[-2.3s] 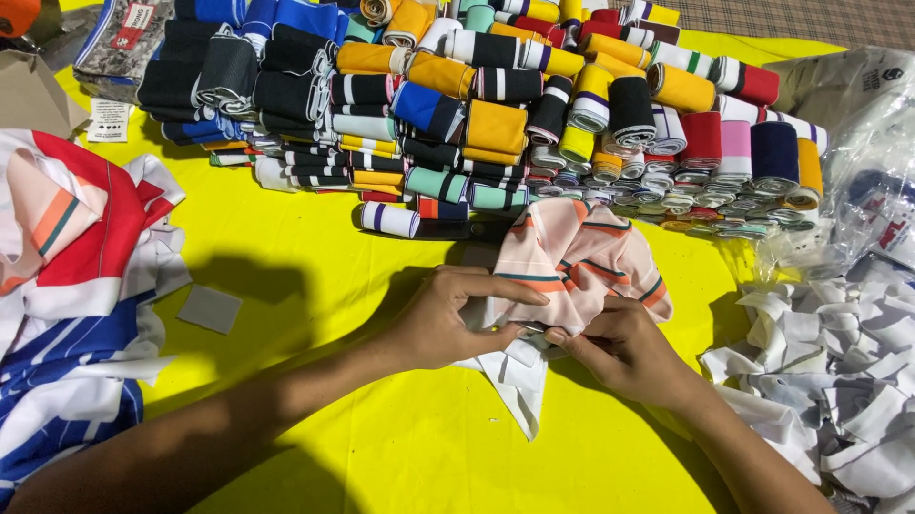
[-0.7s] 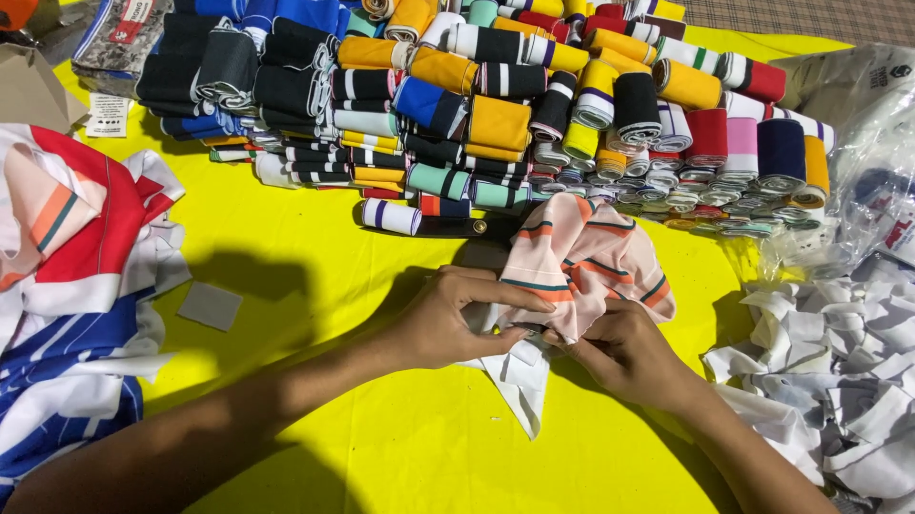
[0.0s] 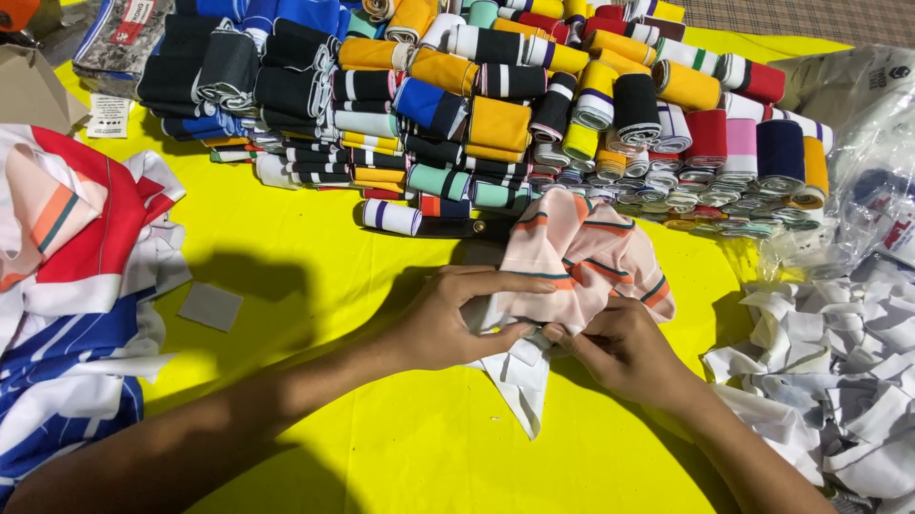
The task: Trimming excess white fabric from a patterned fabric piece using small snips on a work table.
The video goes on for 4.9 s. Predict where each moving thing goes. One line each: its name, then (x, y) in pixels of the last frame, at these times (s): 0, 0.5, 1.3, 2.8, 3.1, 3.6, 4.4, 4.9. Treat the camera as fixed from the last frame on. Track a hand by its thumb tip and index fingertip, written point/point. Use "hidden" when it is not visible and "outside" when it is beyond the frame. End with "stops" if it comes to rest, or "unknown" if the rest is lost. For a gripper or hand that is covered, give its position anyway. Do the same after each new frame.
left hand: (524, 328)/(555, 284) (507, 289)/(519, 295) (512, 328)/(543, 306) (511, 332)/(554, 306) (509, 333)/(552, 307) (509, 337)/(553, 312) (511, 334)/(559, 305) (515, 336)/(560, 304)
right hand: (552, 331)/(593, 368) (561, 314)/(589, 348) (554, 330)/(576, 357) (549, 340)/(583, 370) (551, 343)/(587, 371) (548, 343)/(593, 373) stops

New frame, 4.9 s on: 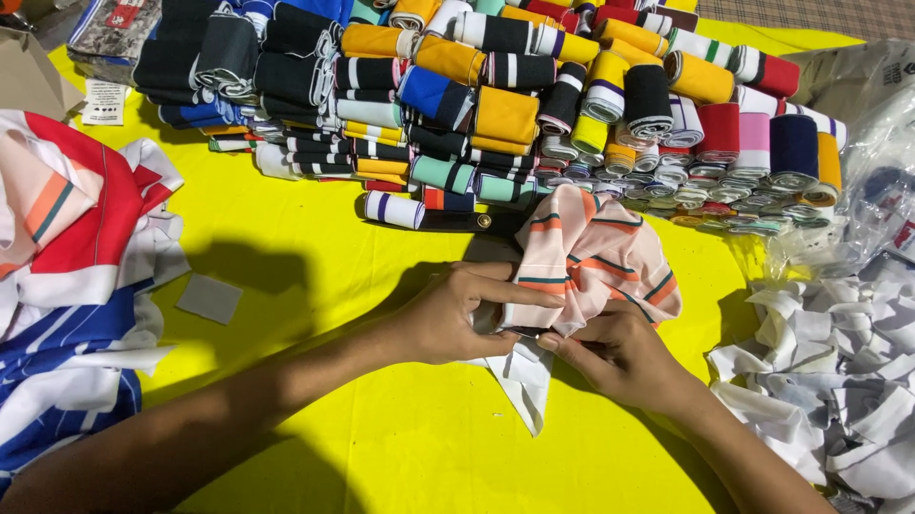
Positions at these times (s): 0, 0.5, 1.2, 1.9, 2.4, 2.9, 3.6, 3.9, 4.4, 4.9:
peach striped fabric piece: (590, 258) (590, 258) (590, 257) (585, 246) (585, 247) (597, 255) (546, 260) (518, 272) (520, 259) (522, 253)
red-handled thread snips: (533, 334) (533, 332) (532, 331) (561, 302) (590, 335) (613, 304) (704, 293) (665, 284) (631, 302) (592, 316)
left hand: (519, 333)/(565, 301) (522, 333)/(567, 303) (523, 332)/(569, 297) (511, 275)/(530, 211) (529, 290)/(525, 243) (551, 327)/(532, 258) (459, 226)/(457, 188) (449, 280)/(459, 274) (471, 335)/(454, 268) (527, 306)/(534, 255)
right hand: (546, 343)/(593, 375) (548, 340)/(589, 374) (548, 340)/(570, 370) (571, 305)/(557, 338) (571, 354)/(565, 346) (575, 299)/(598, 335) (654, 300)/(634, 288) (622, 278)/(622, 320) (584, 301)/(598, 329) (561, 316)/(561, 321)

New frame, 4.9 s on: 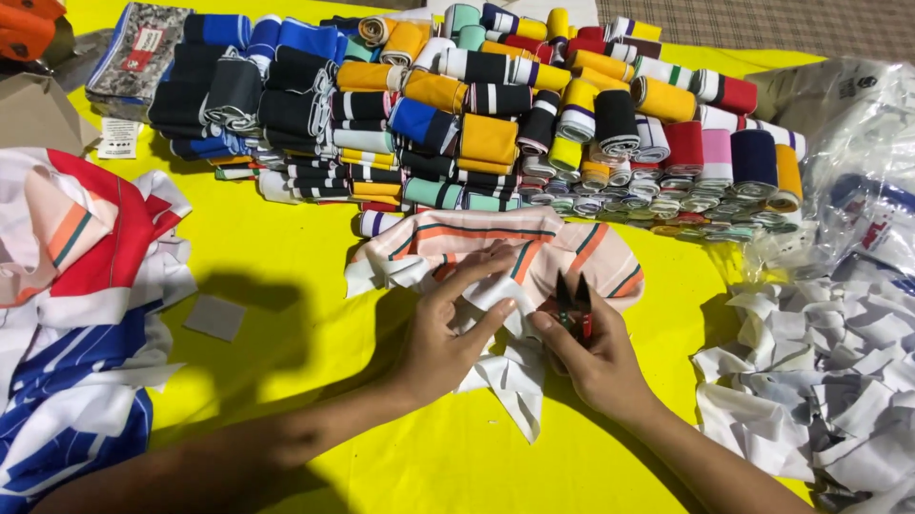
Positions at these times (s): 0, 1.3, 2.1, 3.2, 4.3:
red-handled thread snips: (575, 314) (574, 317) (540, 318) stops
left hand: (512, 304)/(517, 257) (498, 316)/(525, 339) (523, 319)/(522, 269) (524, 320)/(524, 271) (529, 330)/(524, 267)
right hand: (546, 315)/(547, 319) (543, 324)/(562, 343) (550, 325)/(531, 298) (543, 329)/(538, 346) (547, 323)/(556, 357)

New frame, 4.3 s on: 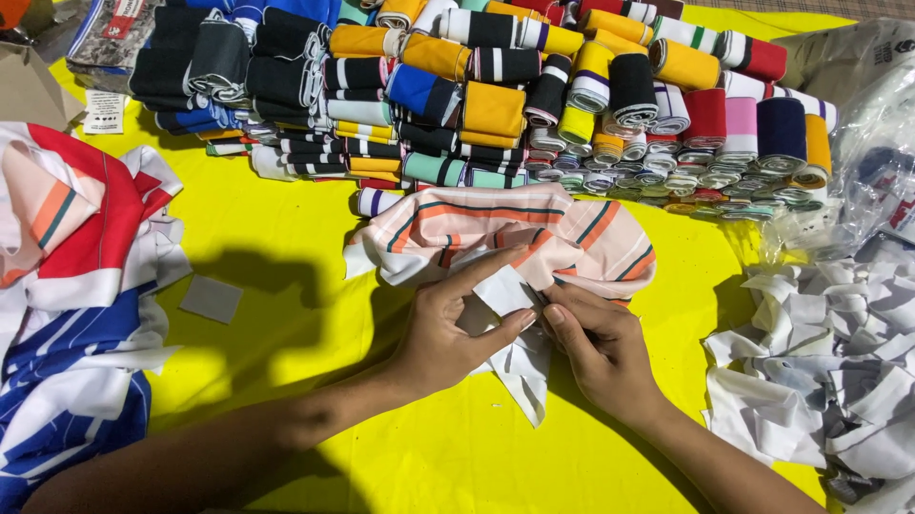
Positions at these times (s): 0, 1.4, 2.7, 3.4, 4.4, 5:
red-handled thread snips: (539, 300) (531, 312) (534, 309) (533, 313) stops
left hand: (530, 314)/(526, 248) (530, 325)/(522, 240) (530, 328)/(523, 247) (530, 338)/(528, 257) (532, 345)/(537, 263) (530, 348)/(539, 273)
right hand: (550, 307)/(559, 342) (550, 318)/(526, 336) (548, 316)/(524, 329) (551, 315)/(529, 342) (551, 318)/(540, 349) (561, 320)/(537, 327)

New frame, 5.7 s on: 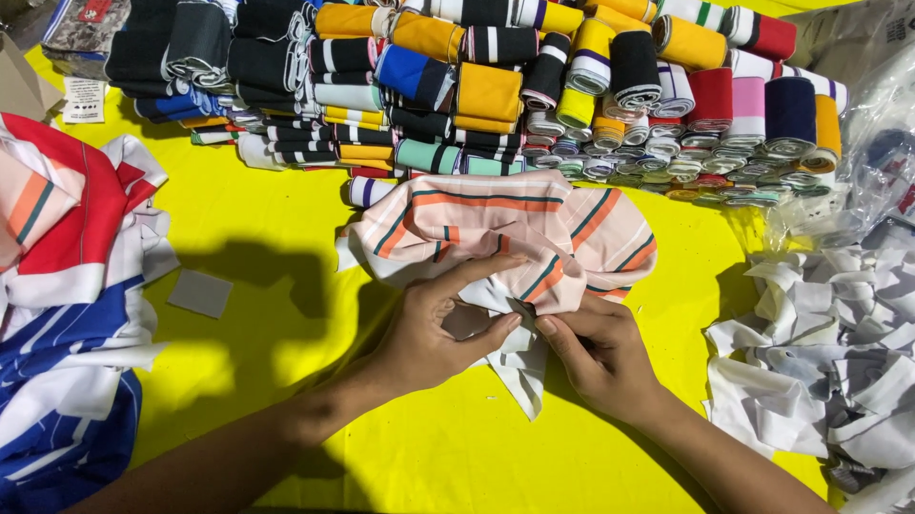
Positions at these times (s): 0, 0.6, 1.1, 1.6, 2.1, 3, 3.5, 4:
left hand: (512, 317)/(519, 255) (516, 332)/(529, 269) (516, 330)/(529, 261) (509, 309)/(515, 260) (509, 321)/(519, 268) (505, 297)/(506, 256) (515, 313)/(520, 266) (516, 323)/(522, 269)
right hand: (552, 318)/(536, 343) (555, 321)/(538, 337) (556, 317)/(548, 347) (549, 316)/(555, 357) (544, 319)/(546, 353) (546, 319)/(537, 338) (543, 322)/(543, 354) (540, 324)/(519, 327)

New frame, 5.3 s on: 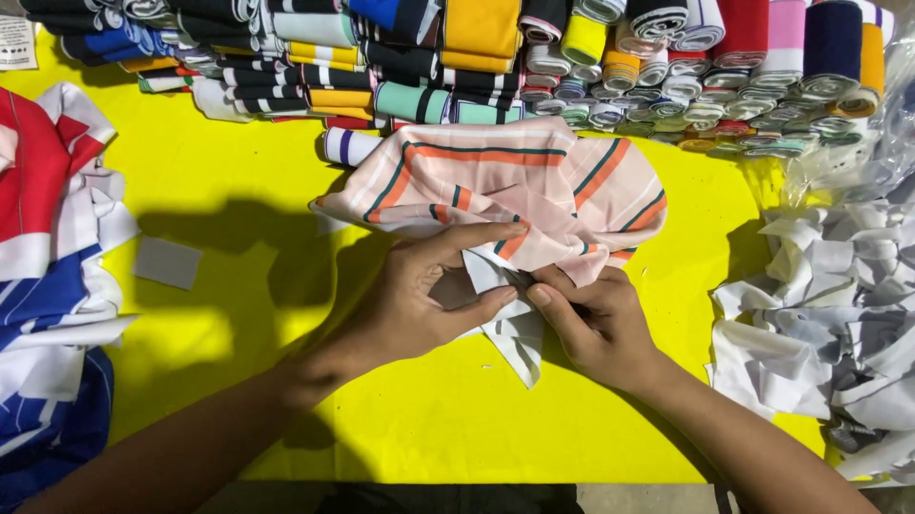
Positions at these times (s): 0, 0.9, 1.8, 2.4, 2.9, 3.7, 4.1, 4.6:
left hand: (513, 293)/(524, 223) (511, 299)/(525, 236) (499, 279)/(497, 222) (503, 289)/(511, 241) (502, 293)/(514, 249) (497, 269)/(501, 214) (498, 268)/(498, 222) (493, 274)/(497, 223)
right hand: (537, 288)/(518, 287) (542, 292)/(517, 286) (548, 288)/(522, 282) (550, 298)/(523, 299) (546, 297)/(533, 324) (553, 282)/(550, 318) (546, 284)/(555, 329) (543, 285)/(558, 330)

